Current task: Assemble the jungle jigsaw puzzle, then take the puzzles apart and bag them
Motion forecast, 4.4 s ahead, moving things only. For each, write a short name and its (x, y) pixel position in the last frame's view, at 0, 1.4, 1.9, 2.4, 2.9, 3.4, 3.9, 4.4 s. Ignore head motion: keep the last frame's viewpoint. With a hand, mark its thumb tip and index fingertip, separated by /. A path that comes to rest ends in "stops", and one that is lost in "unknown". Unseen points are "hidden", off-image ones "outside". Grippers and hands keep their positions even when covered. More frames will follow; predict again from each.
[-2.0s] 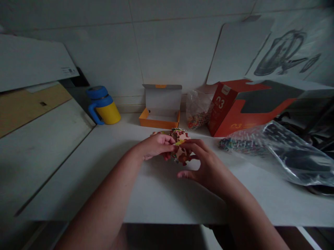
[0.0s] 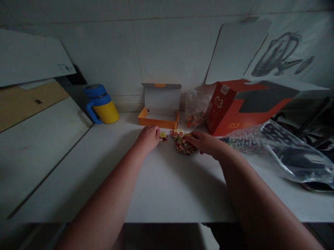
bunch of jigsaw pieces: (185, 144) (179, 145) (181, 145) (192, 140) stops
pink jigsaw piece with red spot: (151, 136) (151, 136) (151, 136) (149, 136) (147, 135) (153, 137) (142, 133) (139, 132)
yellow and pink jigsaw piece: (163, 135) hidden hidden (164, 138) (159, 138) (160, 138) (148, 134) (148, 135)
left hand: (161, 132)/(163, 134) (175, 154)/(171, 147) (181, 155)/(180, 147) (167, 145)/(168, 137) (152, 142)/(149, 137) (157, 142)/(159, 134) (147, 136)/(142, 133) (143, 137)/(141, 134)
right hand: (183, 138)/(189, 144) (177, 159)/(177, 135) (181, 156)/(179, 138) (189, 148)/(193, 135) stops

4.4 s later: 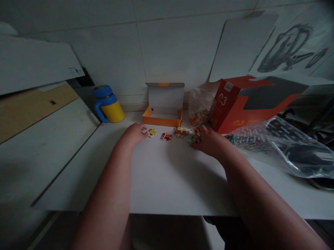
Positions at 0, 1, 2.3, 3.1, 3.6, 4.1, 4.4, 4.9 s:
pink jigsaw piece with red spot: (144, 130) (140, 138) stops
red striped jigsaw piece: (166, 137) (166, 137) (166, 137) (165, 142) (163, 147) (161, 145) (160, 144) (158, 142)
yellow and orange jigsaw piece: (182, 129) (183, 130) (155, 122) (135, 130) stops
left hand: (147, 134)/(146, 131) (179, 141)/(183, 135) (155, 124)/(150, 123) (166, 139)/(164, 136) (165, 143)/(169, 137) unknown

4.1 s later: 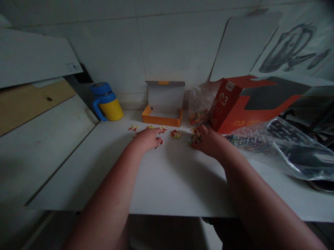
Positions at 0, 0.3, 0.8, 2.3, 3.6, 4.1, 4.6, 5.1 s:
bunch of jigsaw pieces: (196, 136) (196, 135) (200, 133) (204, 124) (190, 130) (194, 127) stops
small stack of red jigsaw pieces: hidden hidden hidden hidden hidden (180, 145) (180, 145) (163, 129)
right hand: (193, 143)/(198, 133) (193, 143)/(198, 132) (198, 141)/(202, 129) (199, 132)/(207, 120) (186, 139)/(189, 124) stops

